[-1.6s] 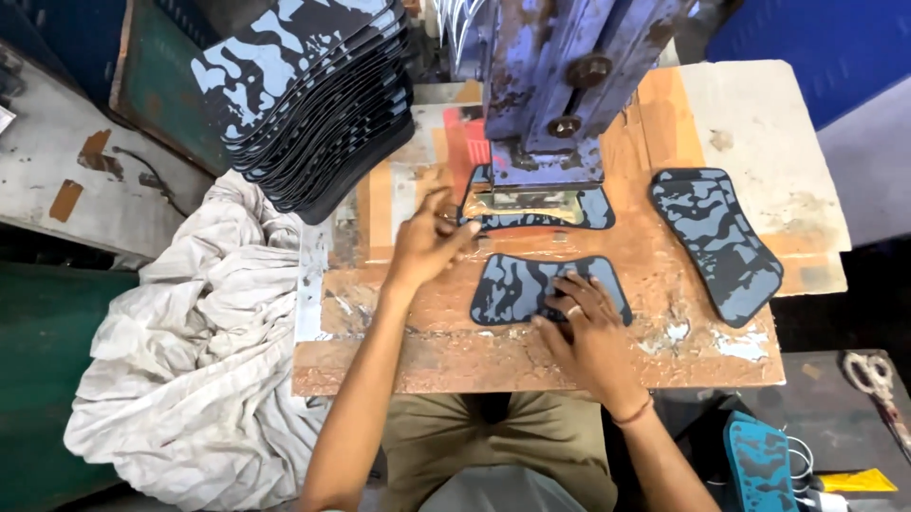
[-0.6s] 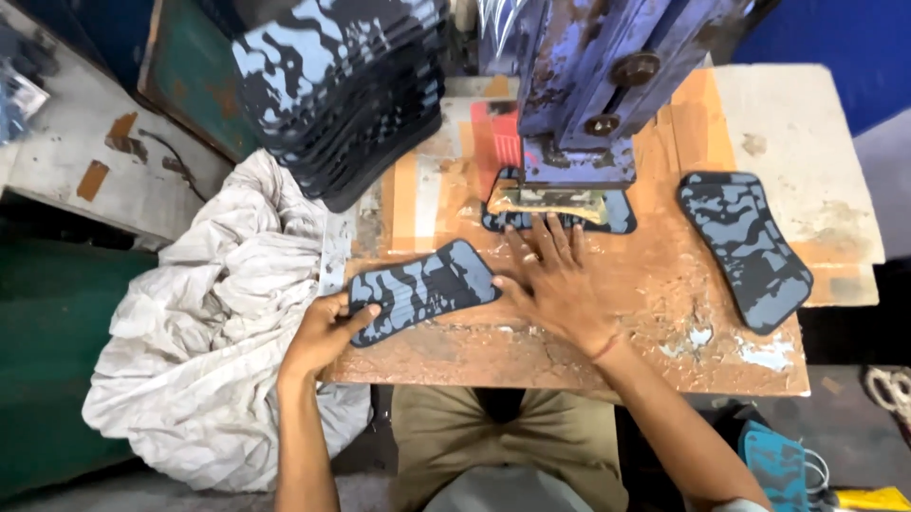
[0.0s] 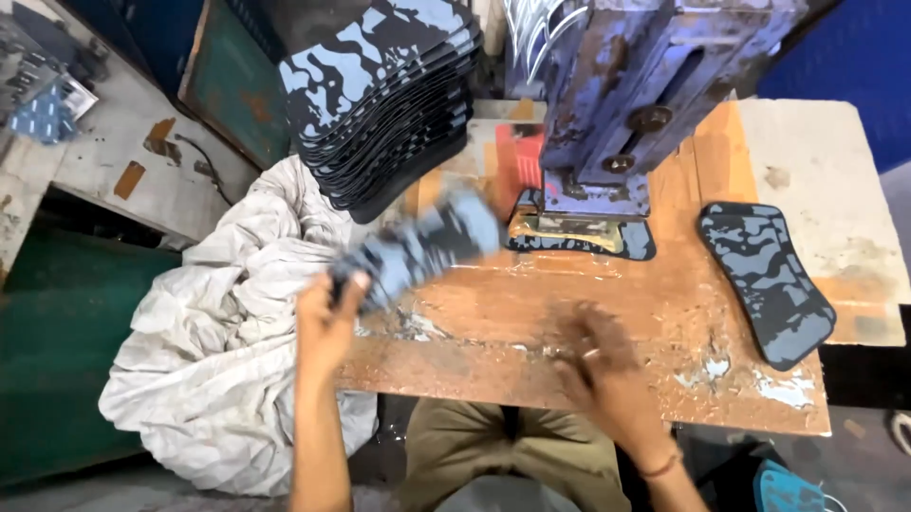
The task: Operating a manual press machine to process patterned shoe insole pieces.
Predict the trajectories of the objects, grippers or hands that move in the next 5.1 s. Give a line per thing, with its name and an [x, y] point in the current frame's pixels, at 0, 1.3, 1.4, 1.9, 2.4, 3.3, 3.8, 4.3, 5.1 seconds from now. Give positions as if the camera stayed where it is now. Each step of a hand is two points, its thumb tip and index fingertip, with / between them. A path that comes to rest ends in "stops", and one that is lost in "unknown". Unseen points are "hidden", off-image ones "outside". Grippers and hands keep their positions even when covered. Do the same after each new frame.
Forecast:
blue camouflage insole piece: [416, 252] [358, 68] [358, 68] [358, 68] [358, 68] hidden hidden hidden hidden
blue camouflage insole piece: [581, 235] [563, 249] [492, 267] [434, 302] [438, 303] [356, 69] stops
blue camouflage insole piece: [766, 282] [598, 313] [601, 318] [575, 233] [572, 230] [572, 230] [576, 231] [429, 303] [432, 306]
blue camouflage insole piece: hidden [762, 273] [762, 273] [762, 273] [762, 273] [647, 291] [588, 315] [587, 266] [571, 229]
left hand: [358, 273]/[357, 268] [504, 260]/[495, 227] [445, 299]/[436, 257] [388, 316]/[391, 315] [390, 319]/[391, 317] [350, 204]/[324, 169] [515, 239]/[500, 211] [379, 332]/[381, 317] [387, 324]/[389, 323]
right hand: [567, 361]/[573, 319] [529, 383]/[550, 327] [530, 396]/[550, 334] [498, 294]/[517, 242] [544, 368]/[550, 322] [653, 330]/[659, 315] [562, 343]/[573, 322] [519, 345]/[538, 281] [538, 366]/[545, 317]

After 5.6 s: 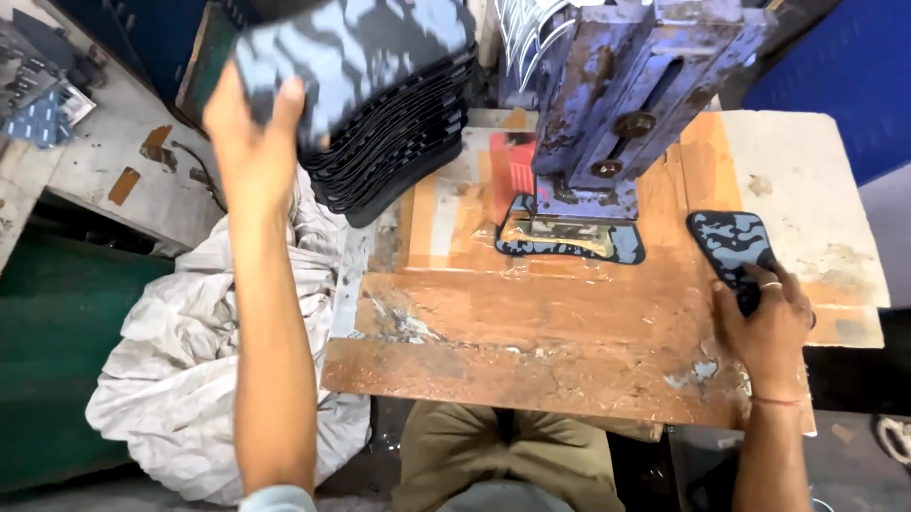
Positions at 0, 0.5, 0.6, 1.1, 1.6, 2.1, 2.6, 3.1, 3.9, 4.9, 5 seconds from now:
blue camouflage insole piece: [349, 60] [383, 71] [383, 71] [383, 71] [383, 71] [383, 71] [383, 71] hidden hidden hidden hidden
blue camouflage insole piece: [569, 239] [569, 239] [569, 239] [573, 253] [446, 305] [448, 305] [393, 177] [392, 83] stops
blue camouflage insole piece: [746, 270] [617, 299] [598, 310] [595, 320] [580, 236] [578, 238] [578, 238] [578, 238] [556, 263] [450, 321] [450, 325]
blue camouflage insole piece: hidden [755, 278] [755, 278] [755, 278] [755, 278] [755, 278] [755, 278] [747, 277] [599, 321] [577, 240] [577, 240]
left hand: [302, 89]/[285, 59] [422, 239]/[405, 201] [470, 259]/[448, 218] [520, 261]/[512, 235] [402, 323]/[402, 321] [404, 323]/[405, 317] [345, 215]/[343, 215] [351, 166]/[317, 128] [499, 272]/[494, 244] [406, 332]/[406, 327] [407, 335]/[407, 329]
right hand: [718, 286]/[756, 264] [620, 335]/[630, 326] [583, 339]/[599, 323] [533, 381]/[555, 332] [516, 298]/[534, 243] [541, 360]/[549, 310] [657, 321]/[679, 293] [740, 297]/[756, 293] [534, 389]/[552, 335] [540, 370]/[550, 320] [545, 375]/[551, 329]

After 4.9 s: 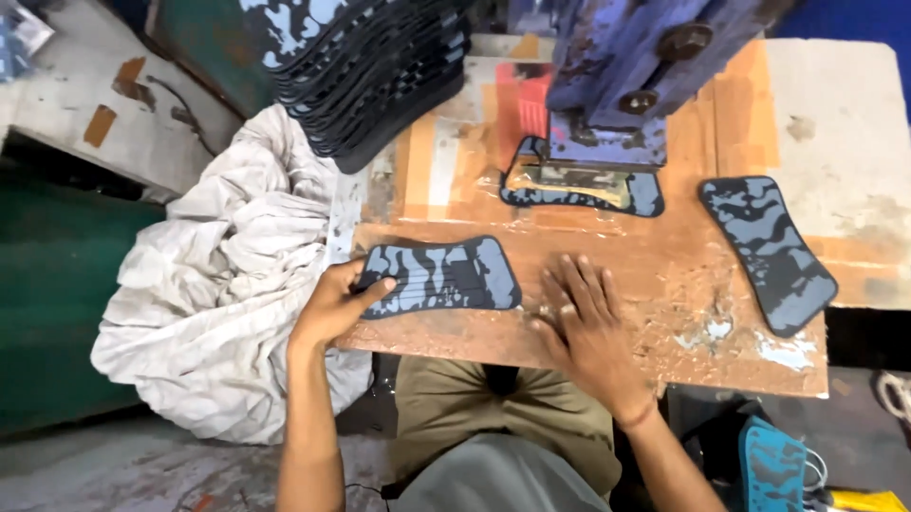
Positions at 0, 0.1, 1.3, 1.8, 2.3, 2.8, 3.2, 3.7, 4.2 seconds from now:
blue camouflage insole piece: [438, 276] [438, 280] outside outside outside outside outside hidden hidden
blue camouflage insole piece: [582, 188] [582, 188] [582, 188] [494, 223] [432, 261] [429, 259] [334, 36] outside outside
blue camouflage insole piece: [767, 253] [767, 253] [596, 265] [600, 281] [588, 185] stops
left hand: [391, 286]/[392, 280] [392, 289]/[392, 283] [492, 202]/[474, 155] [446, 255]/[436, 208] [385, 280]/[383, 282] [387, 281]/[386, 280] [293, 102]/[292, 99] [356, 152]/[323, 104] [509, 196]/[486, 151]
right hand: [535, 328]/[547, 275] [539, 332]/[548, 284] [567, 294]/[578, 282] [522, 361]/[545, 298] [501, 255]/[526, 196] [537, 328]/[545, 281] [539, 323]/[548, 279] [536, 326]/[547, 284] [537, 330]/[546, 290]

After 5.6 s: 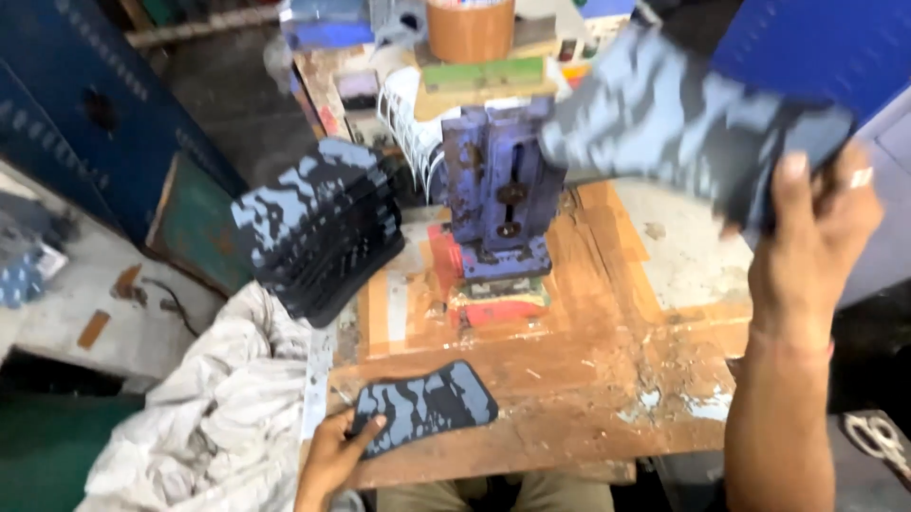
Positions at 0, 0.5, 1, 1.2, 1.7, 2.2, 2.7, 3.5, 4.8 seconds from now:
blue camouflage insole piece: [424, 405] [314, 177] [331, 193] stops
blue camouflage insole piece: [690, 128] [584, 374] [552, 362] [535, 319] [527, 312] [526, 306] [526, 306] [526, 306] [450, 375]
left hand: [383, 426]/[381, 427] [272, 216]/[261, 188] [422, 365]/[405, 329] [451, 353]/[443, 310] [452, 333]/[462, 315] [431, 401]/[430, 373] [444, 401]/[436, 381] [439, 399]/[433, 379] [408, 402]/[406, 404]
right hand: [780, 163]/[773, 159] [641, 384]/[653, 357] [503, 440]/[515, 380] [491, 388]/[496, 336] [481, 371]/[486, 327] [513, 435]/[513, 392] [518, 432]/[517, 394] [516, 432]/[516, 395] [512, 436]/[511, 404]

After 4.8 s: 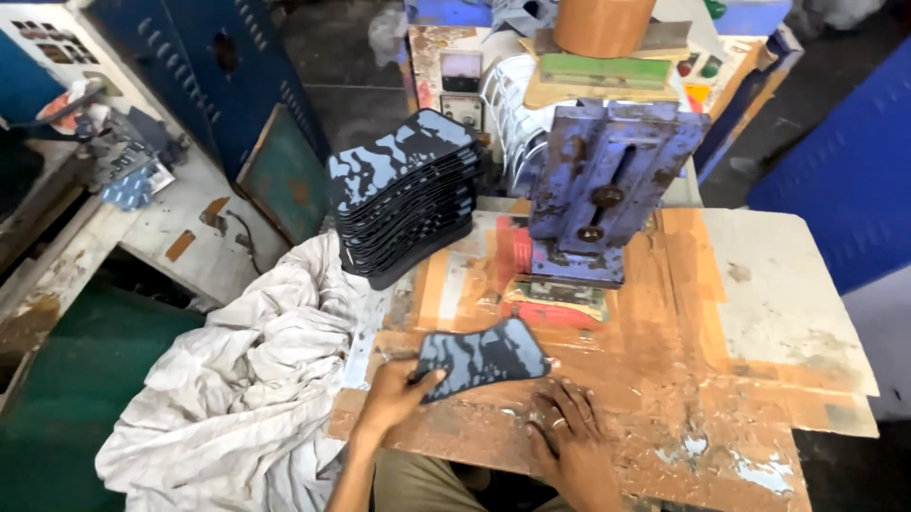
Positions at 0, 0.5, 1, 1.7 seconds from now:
blue camouflage insole piece: [481, 358] [391, 104] [398, 153] [398, 153]
left hand: [436, 375]/[434, 378] [334, 145]/[352, 125] [381, 250]/[390, 221] [493, 413]/[490, 394]
right hand: [533, 431]/[537, 399] [531, 431]/[536, 399] [536, 430]/[540, 397] [562, 417]/[575, 386]

